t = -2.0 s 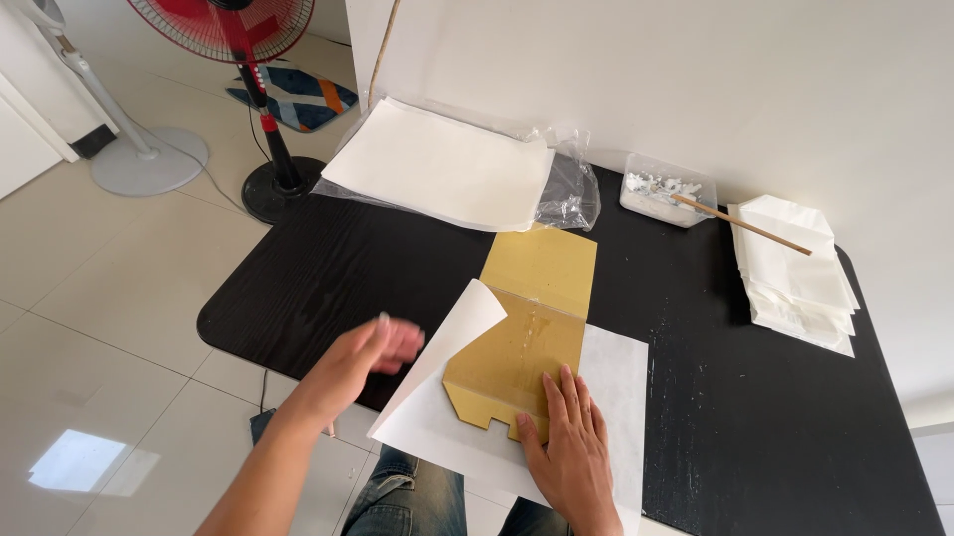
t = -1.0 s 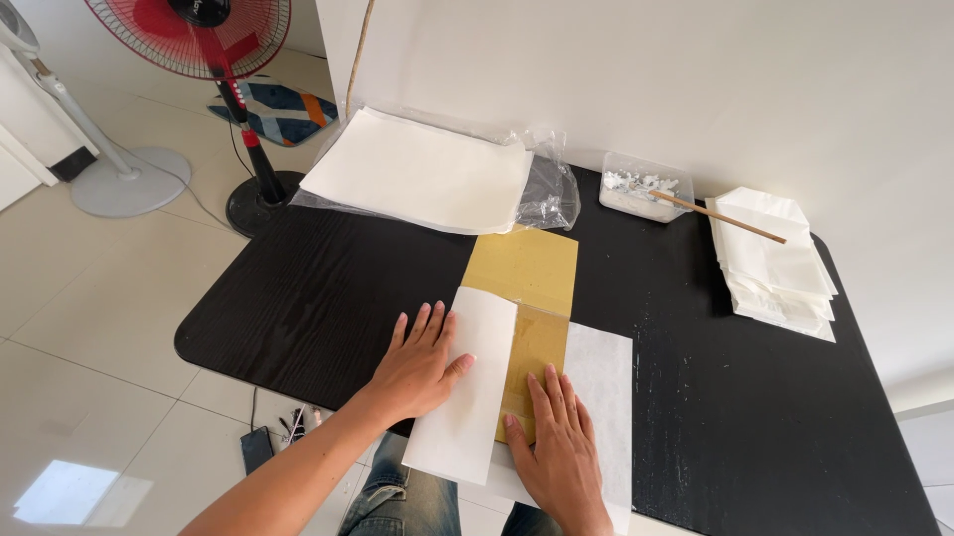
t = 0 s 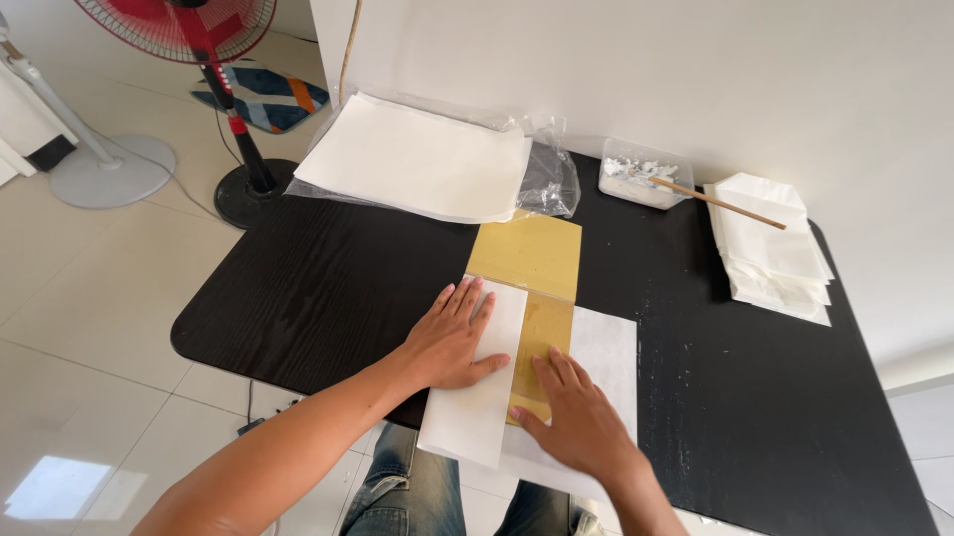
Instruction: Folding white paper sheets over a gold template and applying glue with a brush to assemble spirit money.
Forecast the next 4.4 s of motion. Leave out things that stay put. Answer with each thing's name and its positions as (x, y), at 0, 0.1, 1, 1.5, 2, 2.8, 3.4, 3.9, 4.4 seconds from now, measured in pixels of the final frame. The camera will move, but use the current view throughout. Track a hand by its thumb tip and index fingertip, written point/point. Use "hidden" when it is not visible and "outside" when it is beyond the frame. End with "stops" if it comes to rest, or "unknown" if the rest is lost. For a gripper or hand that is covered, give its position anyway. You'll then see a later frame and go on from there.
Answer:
white paper sheet: (496, 390) (498, 378) (505, 369) (505, 363) (506, 367) (508, 379) (509, 377) (520, 366) (511, 369)
gold template: (532, 310) (533, 303) (532, 301) (532, 291) (534, 293) (532, 304) (532, 302) (540, 301) (537, 252)
left hand: (509, 355)/(492, 291) (510, 349)/(493, 286) (486, 441)/(487, 367) (470, 351)/(472, 302) (482, 339)/(478, 288) (482, 341)/(480, 289) (505, 363)/(503, 296) (520, 373)/(514, 298) (509, 378)/(512, 301)
right hand: (515, 404)/(538, 355) (524, 394)/(541, 350) (519, 286)/(539, 298) (532, 302)/(547, 296) (551, 367)/(575, 326) (549, 388)/(563, 338) (549, 388)/(567, 333) (565, 381)/(613, 330) unknown

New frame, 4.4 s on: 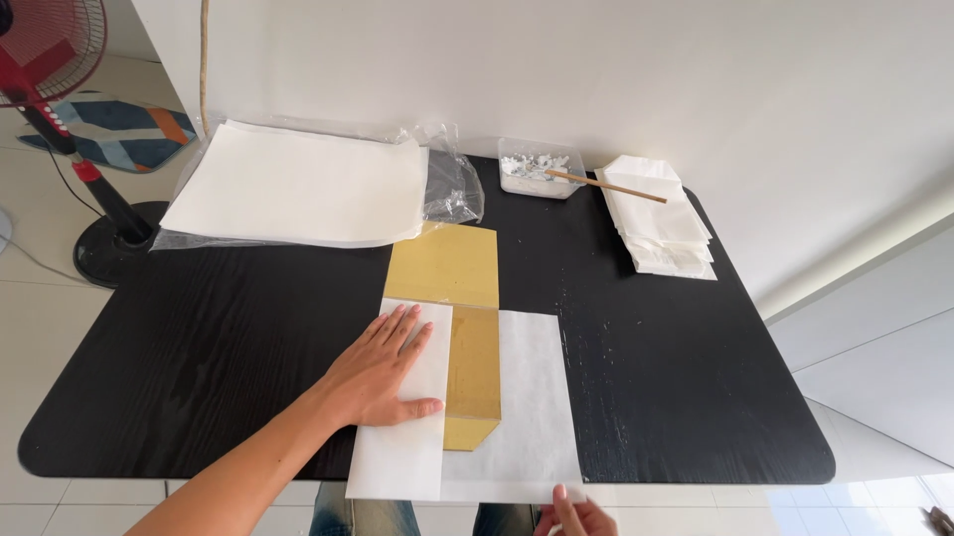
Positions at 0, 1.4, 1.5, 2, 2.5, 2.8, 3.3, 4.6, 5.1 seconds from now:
white paper sheet: (441, 395) (436, 404) (437, 406) (429, 410) (432, 407) (433, 406) (433, 403) (428, 392) (435, 393)
left hand: (440, 405)/(430, 324) (443, 394)/(434, 322) (444, 387)/(436, 321) (450, 384)/(455, 336) (448, 382)/(454, 337) (448, 382)/(450, 341) (445, 379)/(450, 333) (442, 357)/(451, 331) (433, 329)/(430, 300)

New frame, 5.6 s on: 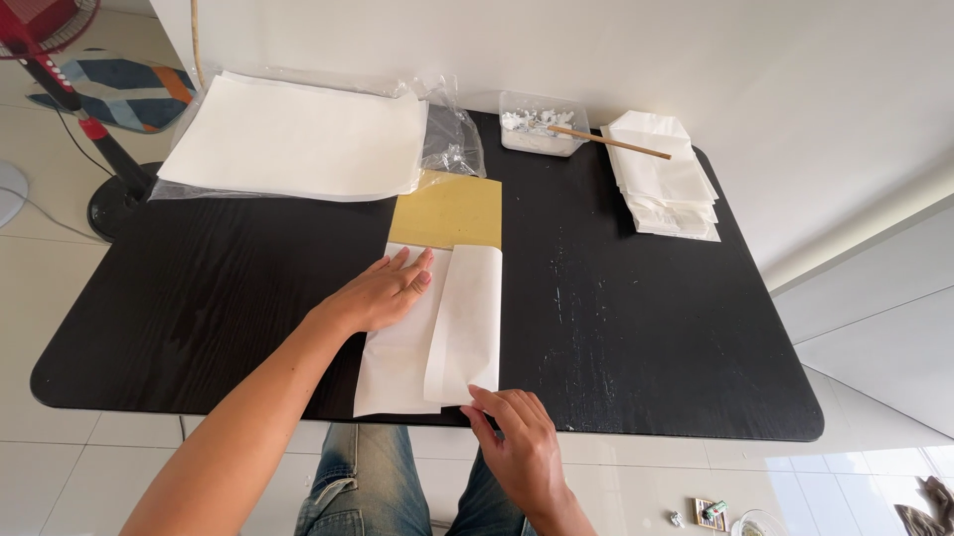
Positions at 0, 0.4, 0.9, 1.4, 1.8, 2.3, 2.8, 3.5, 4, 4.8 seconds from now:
white paper sheet: (435, 331) (429, 338) (505, 347) (524, 300) stops
wooden glue brush: (608, 141) (608, 141) (608, 141) (608, 141) (608, 141) (617, 131) (594, 120) (598, 118) (595, 117) (632, 105)
left hand: (430, 273)/(429, 251) (436, 296)/(426, 252) (525, 317)/(538, 278) (537, 301)/(540, 277) (534, 296)/(546, 268) (533, 292)/(546, 269) stops
right hand: (466, 409)/(471, 391) (513, 416)/(541, 377) (587, 373)/(614, 355) (636, 166)/(629, 181) (632, 132)/(621, 158) (639, 123)/(623, 127) (611, 107)/(598, 114) (614, 105)/(602, 114) (608, 108)/(596, 114) (659, 86)/(636, 104)

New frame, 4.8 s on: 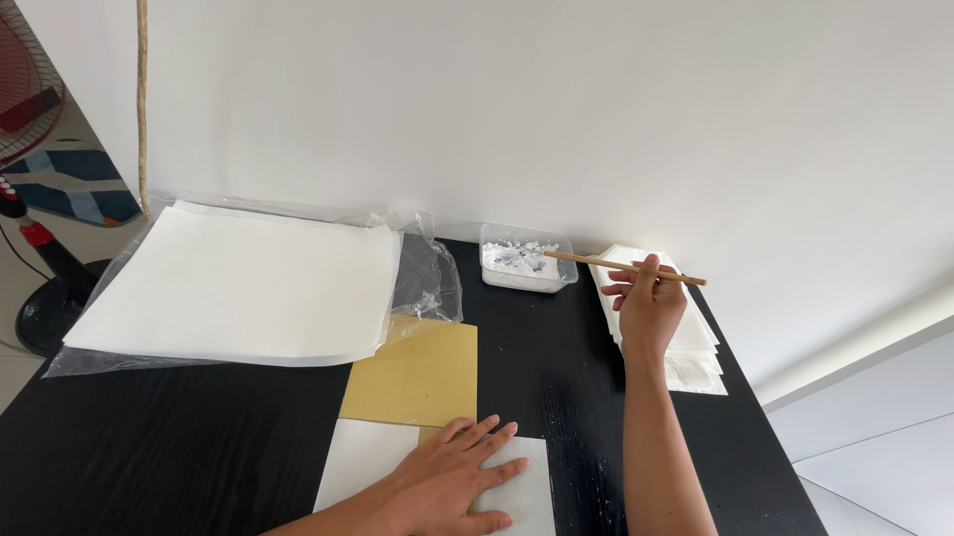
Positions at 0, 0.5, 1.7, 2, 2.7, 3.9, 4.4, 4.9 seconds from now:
wooden glue brush: (623, 266) (623, 275) (611, 271) (603, 273) (683, 298) outside outside outside
right hand: (653, 256)/(629, 269) (652, 266)/(629, 273) (631, 262)/(611, 273) (626, 263)/(608, 275) (757, 299)/(711, 312) outside outside outside

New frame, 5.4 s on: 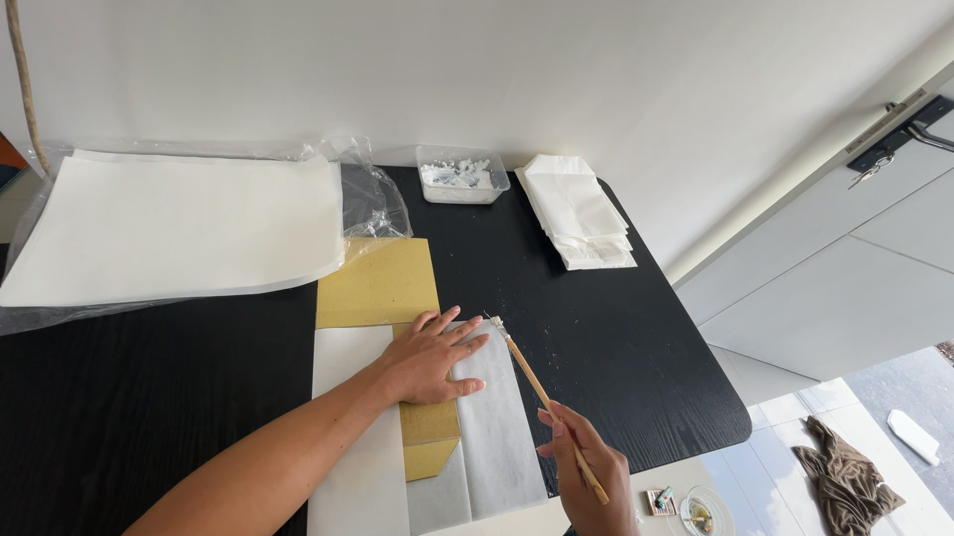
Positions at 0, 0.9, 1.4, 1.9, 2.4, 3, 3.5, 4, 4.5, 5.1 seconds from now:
wooden glue brush: (550, 411) (580, 455) (600, 476) (569, 418) (567, 434) (559, 423) (576, 458) (598, 509) (602, 497) outside
right hand: (556, 427)/(549, 405) (585, 464)/(575, 448) (622, 510)/(610, 488) (575, 449)/(570, 422) (578, 466)/(570, 438) (564, 454)/(555, 423) (582, 486)/(570, 460) outside/(604, 535) (626, 515)/(604, 494) outside

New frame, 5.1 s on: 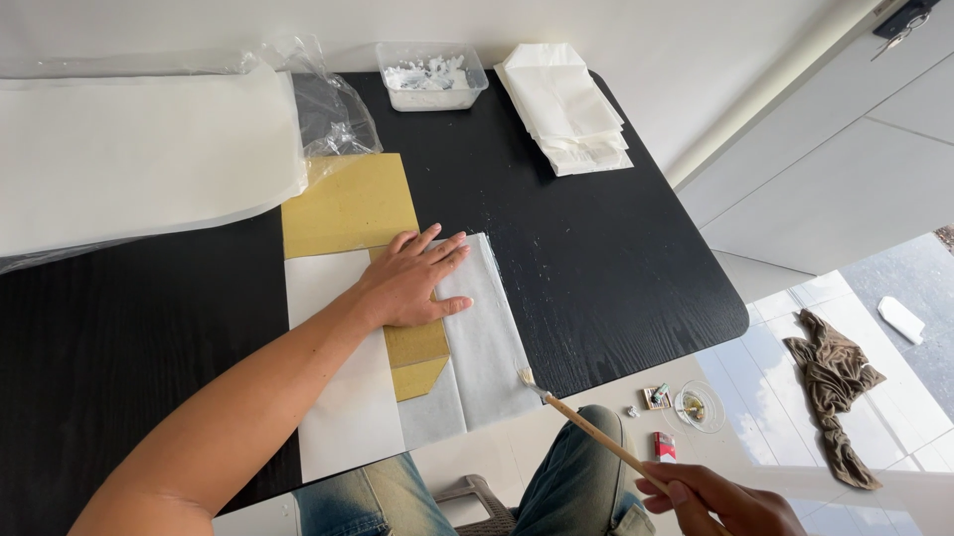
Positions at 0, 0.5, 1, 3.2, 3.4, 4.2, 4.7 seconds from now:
wooden glue brush: (619, 453) (637, 450) (609, 444) hidden (612, 430) (633, 471) (578, 331)
right hand: (670, 487)/(644, 472) (720, 530)/(696, 494) (648, 502)/(631, 471) unknown

